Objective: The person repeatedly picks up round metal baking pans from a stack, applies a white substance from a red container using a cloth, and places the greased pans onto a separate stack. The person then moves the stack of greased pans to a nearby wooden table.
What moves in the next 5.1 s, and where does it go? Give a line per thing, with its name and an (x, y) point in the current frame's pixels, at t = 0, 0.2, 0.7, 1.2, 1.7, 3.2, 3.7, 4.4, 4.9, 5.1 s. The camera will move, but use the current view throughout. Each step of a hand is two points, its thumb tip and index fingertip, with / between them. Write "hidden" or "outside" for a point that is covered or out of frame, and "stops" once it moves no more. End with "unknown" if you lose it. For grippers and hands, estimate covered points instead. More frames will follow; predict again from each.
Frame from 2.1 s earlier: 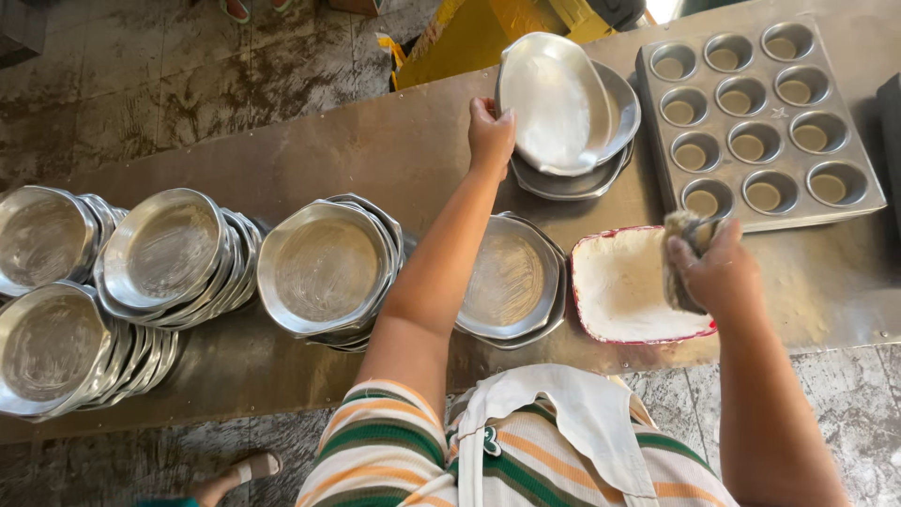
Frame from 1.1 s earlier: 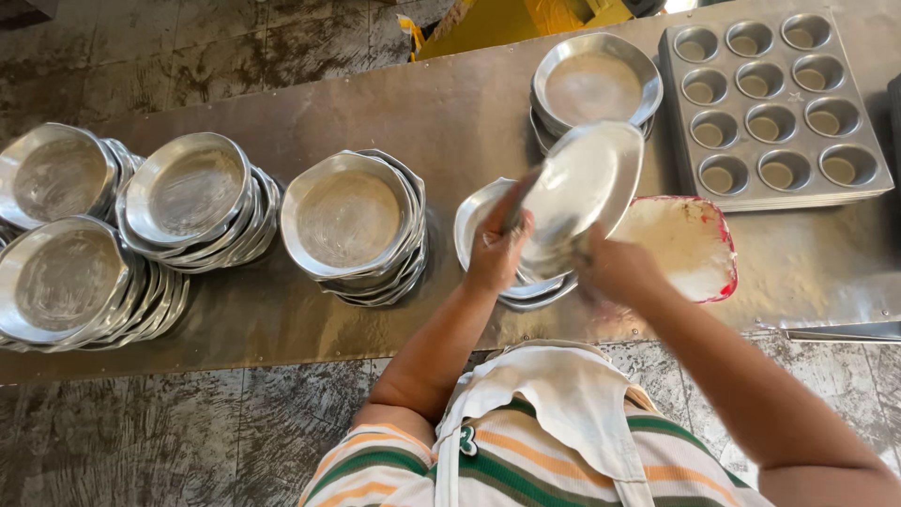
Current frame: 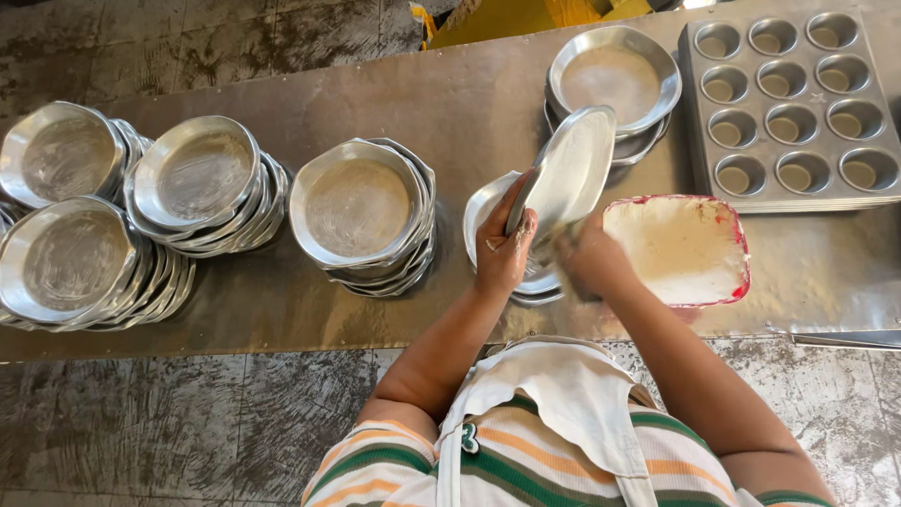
round metal baking pan: (566, 183) (553, 201) (517, 219) (517, 219) (517, 219) (517, 219) (517, 219) (517, 219) hidden hidden
round metal baking pan: (614, 82) (614, 82) (614, 82) (614, 82) (598, 71) (588, 212) (587, 205) (584, 205) (571, 214) (531, 222)
greasy gray cloth: (570, 259) (565, 283) (713, 267) (611, 263) (664, 252) (640, 166) (578, 219) (560, 283) (528, 259) (614, 276)
left hand: (534, 217)/(527, 178) (508, 208)/(502, 180) (480, 238)/(454, 219) (546, 137)/(529, 128) (543, 120)/(523, 115) (545, 218)/(537, 179) (534, 208)/(527, 178) (535, 210)/(529, 183) (507, 204)/(513, 195) (474, 201)/(477, 191)
right hand: (557, 237)/(594, 219) (546, 267)/(544, 262) (693, 256)/(714, 239) (605, 272)/(629, 256) (657, 260)/(686, 252) (621, 172)/(657, 158) (559, 217)/(594, 194) (541, 270)/(565, 248) (529, 269)/(550, 233) (594, 271)/(612, 247)

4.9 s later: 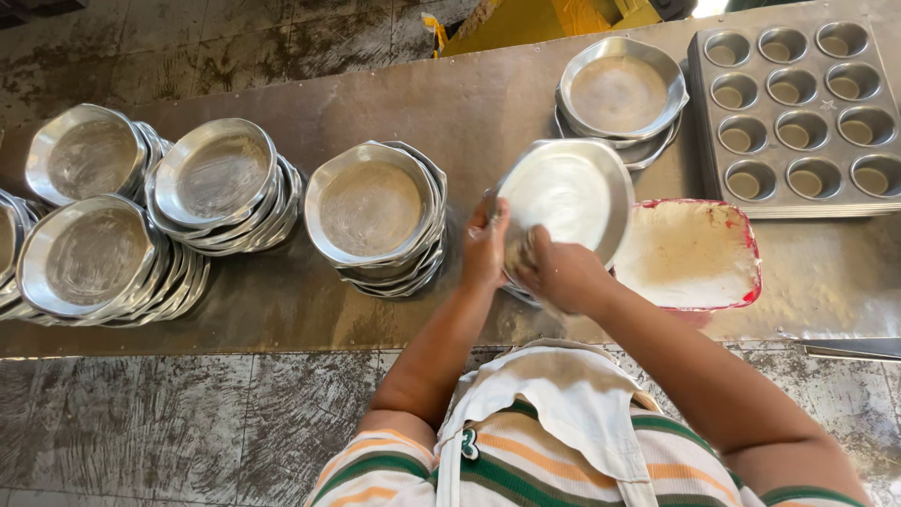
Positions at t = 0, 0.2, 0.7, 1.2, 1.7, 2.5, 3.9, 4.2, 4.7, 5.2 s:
round metal baking pan: (563, 208) (525, 218) (524, 203) stops
round metal baking pan: (621, 89) (621, 89) (621, 89) (621, 89) (616, 72) (616, 126) (637, 181) (642, 178) (607, 192) (615, 202)
greasy gray cloth: (522, 255) (607, 274) (704, 268) (650, 253) (658, 234) (586, 146) (591, 221) (610, 195) (617, 238) (664, 141)
left hand: (502, 200)/(509, 191) (470, 197)/(473, 188) (470, 232)/(449, 209) (553, 118)/(540, 109) (556, 99)/(541, 88) (564, 154)/(558, 122) (576, 209)/(567, 166) (579, 209)/(574, 167) (559, 207)/(552, 168) (558, 205)/(552, 168)
right hand: (523, 265)/(544, 229) (587, 268)/(605, 245) (683, 256)/(720, 238) (631, 246)/(667, 230) (647, 247)/(679, 226) (592, 162)/(624, 135) (572, 228)/(608, 205) (578, 199)/(626, 172) (605, 224)/(640, 197) (644, 153)/(689, 142)

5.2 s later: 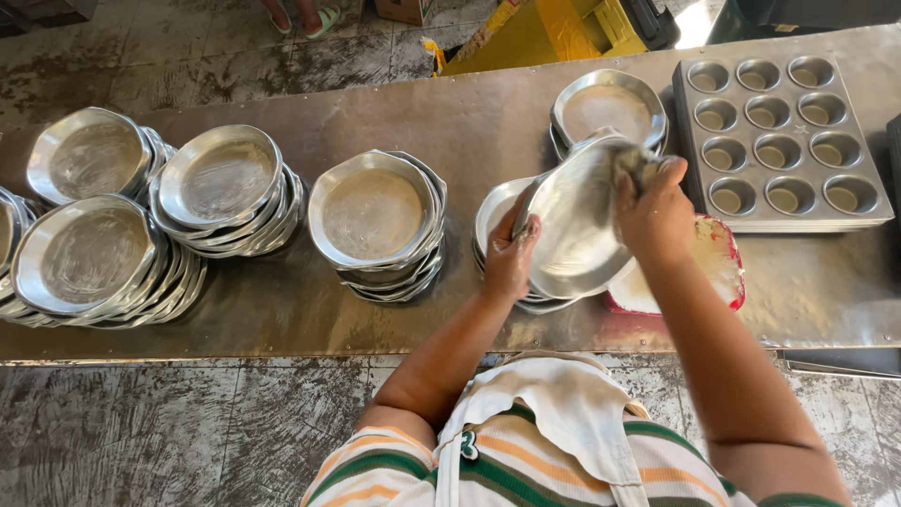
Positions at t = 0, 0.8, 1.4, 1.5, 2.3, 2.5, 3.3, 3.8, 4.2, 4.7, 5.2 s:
round metal baking pan: (584, 218) (559, 198) (532, 218) (529, 221) (497, 201) stops
round metal baking pan: (608, 111) (608, 111) (608, 111) (608, 111) (603, 146) (590, 158) (620, 180) (583, 208) (591, 220) (578, 212) (589, 202)
greasy gray cloth: (633, 172) (579, 236) (631, 247) (662, 256) (615, 304) (648, 301) (585, 194) (626, 173) (602, 180) (592, 202) (555, 233)
left hand: (537, 225)/(532, 192) (510, 206)/(507, 185) (486, 210)/(484, 202) (486, 212)/(482, 203) (555, 166)/(537, 158) (545, 173)/(526, 169) (553, 179)/(560, 170) (547, 207)/(547, 176) (557, 214)/(557, 182) (533, 201)/(538, 188) (541, 208)/(543, 190)
right hand: (616, 182)/(656, 173) (580, 235)/(607, 208) (618, 256)/(642, 243) (647, 253)/(676, 243) (615, 312)/(628, 297) (640, 310)/(657, 299) (572, 206)/(609, 173) (615, 164)/(661, 152) (584, 177)/(632, 157) (580, 211)/(613, 178) (542, 252)/(566, 226)

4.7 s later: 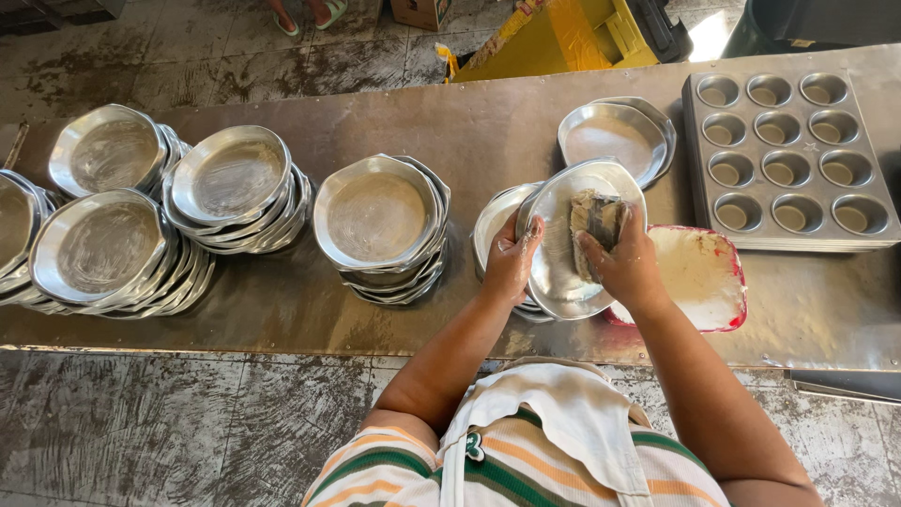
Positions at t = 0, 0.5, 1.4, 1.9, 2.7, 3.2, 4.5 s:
round metal baking pan: (580, 239) (591, 230) (597, 215) (572, 203) (486, 303) stops
round metal baking pan: (611, 141) (611, 141) (611, 141) (611, 141) (611, 141) (606, 170) (680, 325)
greasy gray cloth: (594, 228) (557, 258) (570, 235) (557, 304) (634, 291) (672, 300) (639, 308)
left hand: (535, 225)/(541, 212) (544, 233)/(546, 214) (548, 230)/(547, 205) (531, 224)/(524, 199) (492, 250)/(472, 217) (553, 209)/(537, 208) (622, 296)/(629, 262)
right hand: (582, 237)/(615, 204) (544, 276)/(568, 250) (560, 232)/(601, 211) (540, 283)/(556, 271) (628, 302)/(645, 283) (668, 312)/(673, 300) (609, 315)/(646, 297)

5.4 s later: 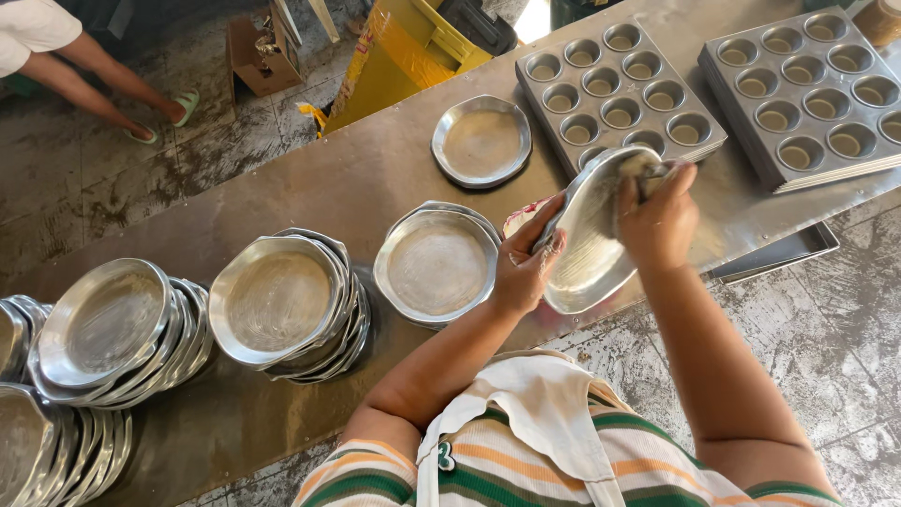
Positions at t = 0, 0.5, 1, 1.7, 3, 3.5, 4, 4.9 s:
round metal baking pan: (598, 232) (590, 216) (570, 212) (548, 209) (468, 227) (443, 235) (428, 229) (428, 229)
round metal baking pan: (481, 139) (481, 139) (481, 139) (481, 139) (481, 139) (481, 139) (492, 102) (456, 64)
greasy gray cloth: (641, 179) (633, 200) (572, 200) (586, 203) (477, 233) (611, 214) (560, 248) (596, 190)
left hand: (562, 236)/(560, 201) (541, 231)/(535, 196) (525, 222)/(516, 190) (500, 232)/(489, 200) (452, 229)/(441, 202) (405, 251)/(393, 229) (464, 141)/(446, 119) (439, 113)/(428, 97)
right hand: (626, 174)/(671, 163) (621, 201)/(660, 198) (552, 203)/(583, 183) (574, 202)/(597, 197) (469, 239)/(484, 204) (591, 206)/(618, 182) (549, 253)/(563, 231) (585, 199)/(610, 169)

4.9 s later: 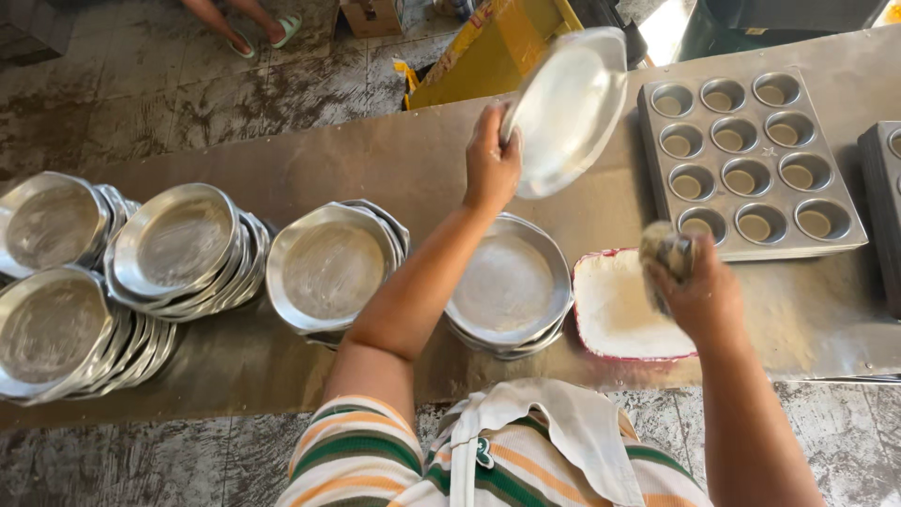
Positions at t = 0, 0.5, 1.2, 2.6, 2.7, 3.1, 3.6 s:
round metal baking pan: (566, 113) (568, 211) (579, 233) (560, 217) (578, 230) (576, 229) (558, 231)
greasy gray cloth: (663, 258) (534, 268) (628, 168) (604, 234) (610, 197) (618, 179) (603, 194)
left hand: (517, 137)/(510, 119) (515, 199)/(509, 170) (538, 231)/(531, 194) (516, 237)/(506, 200) (537, 243)/(526, 204) (542, 240)/(533, 204) (522, 240)/(514, 205)
right hand: (648, 265)/(684, 240) (558, 261)/(558, 256) (610, 170)/(653, 164) (591, 199)/(639, 176) (601, 168)/(649, 156) (599, 169)/(644, 162) (591, 192)/(632, 182)

